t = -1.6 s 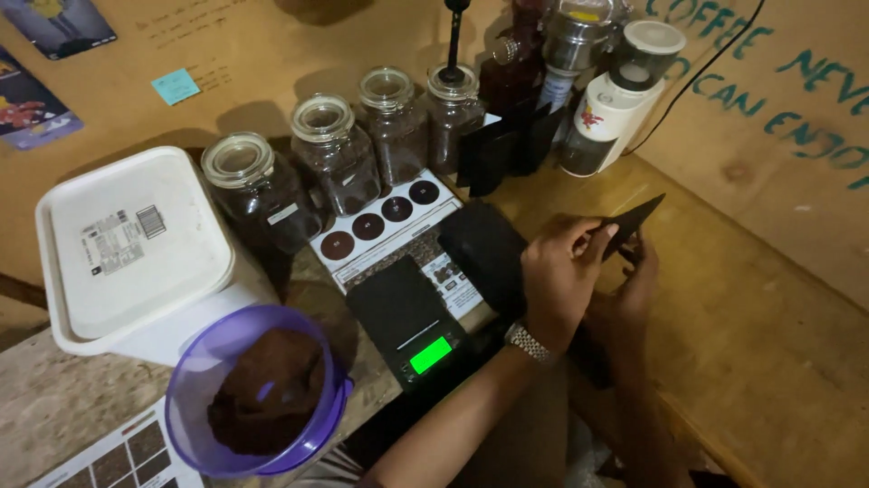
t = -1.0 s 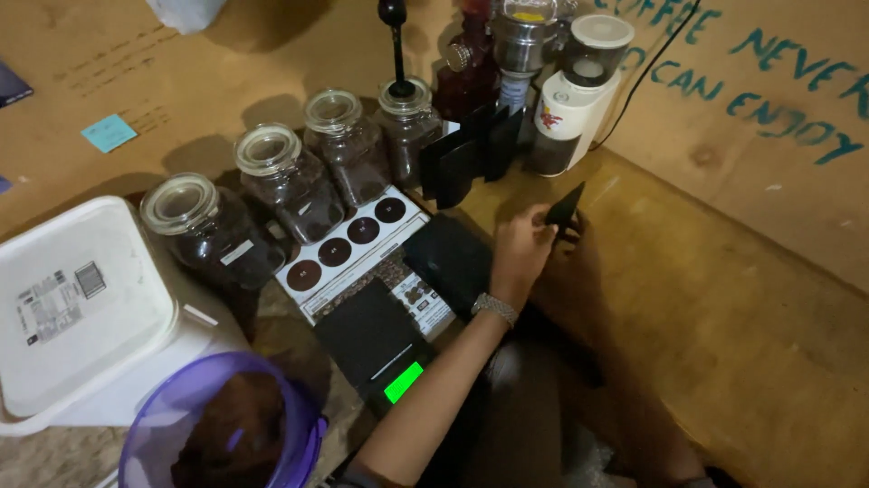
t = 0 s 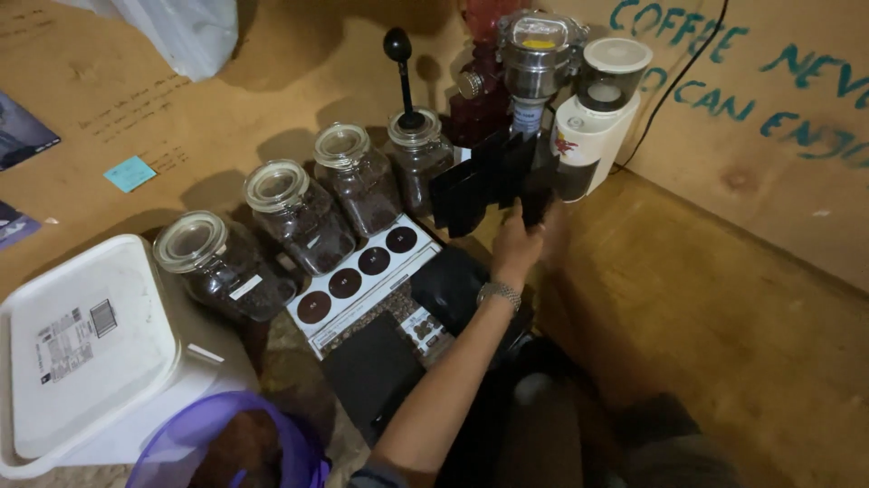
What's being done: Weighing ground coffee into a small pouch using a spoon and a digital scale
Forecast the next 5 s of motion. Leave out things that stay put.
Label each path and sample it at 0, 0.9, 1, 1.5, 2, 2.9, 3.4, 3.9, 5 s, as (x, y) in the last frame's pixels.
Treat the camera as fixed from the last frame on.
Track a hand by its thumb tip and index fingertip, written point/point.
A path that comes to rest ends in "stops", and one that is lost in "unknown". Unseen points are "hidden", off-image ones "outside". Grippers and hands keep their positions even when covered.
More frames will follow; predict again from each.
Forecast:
filled black coffee pouch: (538, 187) (531, 183) (531, 182) (529, 180) (525, 179) (514, 181) stops
empty black pouch: (451, 287) (451, 287) (451, 287) (451, 287) (451, 287) (450, 308) (447, 301) (360, 373) (315, 365)
left hand: (539, 224)/(516, 198) (531, 260)/(515, 227) (516, 269)/(505, 233) (433, 307)/(420, 278) (416, 322)/(401, 292) (389, 351)/(374, 324) (373, 365)/(360, 338) (329, 369)/(331, 391) (307, 390)/(299, 399)
right hand: (551, 204)/(559, 200) (512, 222)/(546, 193) (510, 223)/(543, 195) (512, 212)/(538, 195) (503, 219)/(537, 193) (460, 294)/(472, 263) (453, 342)/(492, 277) (381, 439)/(418, 339) (377, 405)/(384, 382)

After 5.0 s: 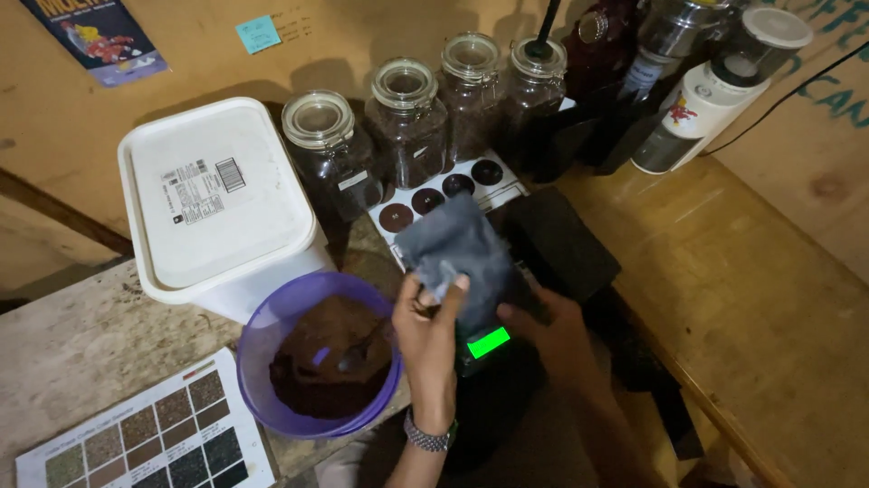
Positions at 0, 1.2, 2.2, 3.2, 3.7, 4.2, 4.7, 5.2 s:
empty black pouch: (459, 260) (453, 256) (498, 246) (457, 272) (459, 275) (538, 259) (533, 268) (523, 300)
left hand: (460, 279)/(449, 286) (482, 297)/(455, 267) (496, 298)/(481, 266) (452, 273)/(471, 283) (465, 275)/(463, 282) (442, 280)/(461, 266) (466, 295)/(469, 280) (459, 309)/(451, 309)
right hand: (501, 310)/(502, 293) (498, 297)/(492, 302) (500, 296)/(500, 294) (489, 299)/(490, 296) (485, 313)/(493, 305) (589, 241)/(593, 248) (594, 246)/(586, 246) (580, 243)/(580, 257)

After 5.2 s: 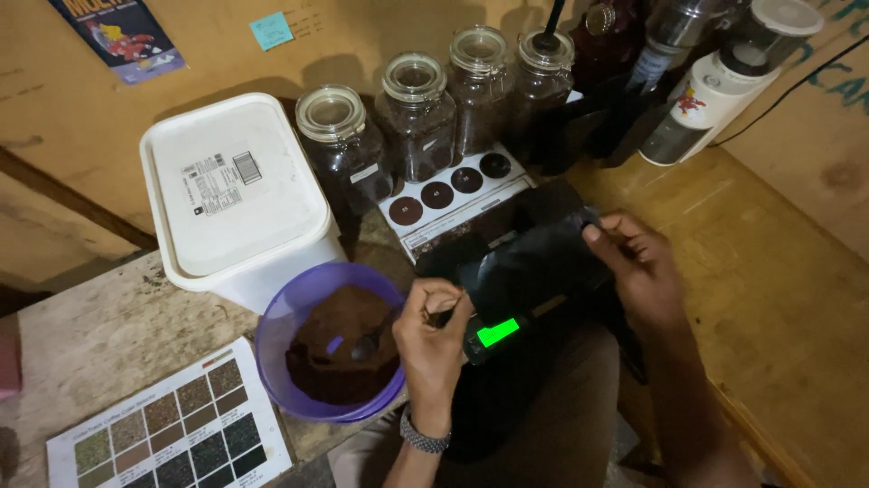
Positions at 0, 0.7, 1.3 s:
empty black pouch: (534, 267) (502, 264) (419, 244)
left hand: (468, 294)/(461, 294) (439, 292)/(443, 298) (332, 304)/(325, 287)
right hand: (588, 228)/(587, 242) (564, 238)/(576, 259) (488, 252)/(497, 246)

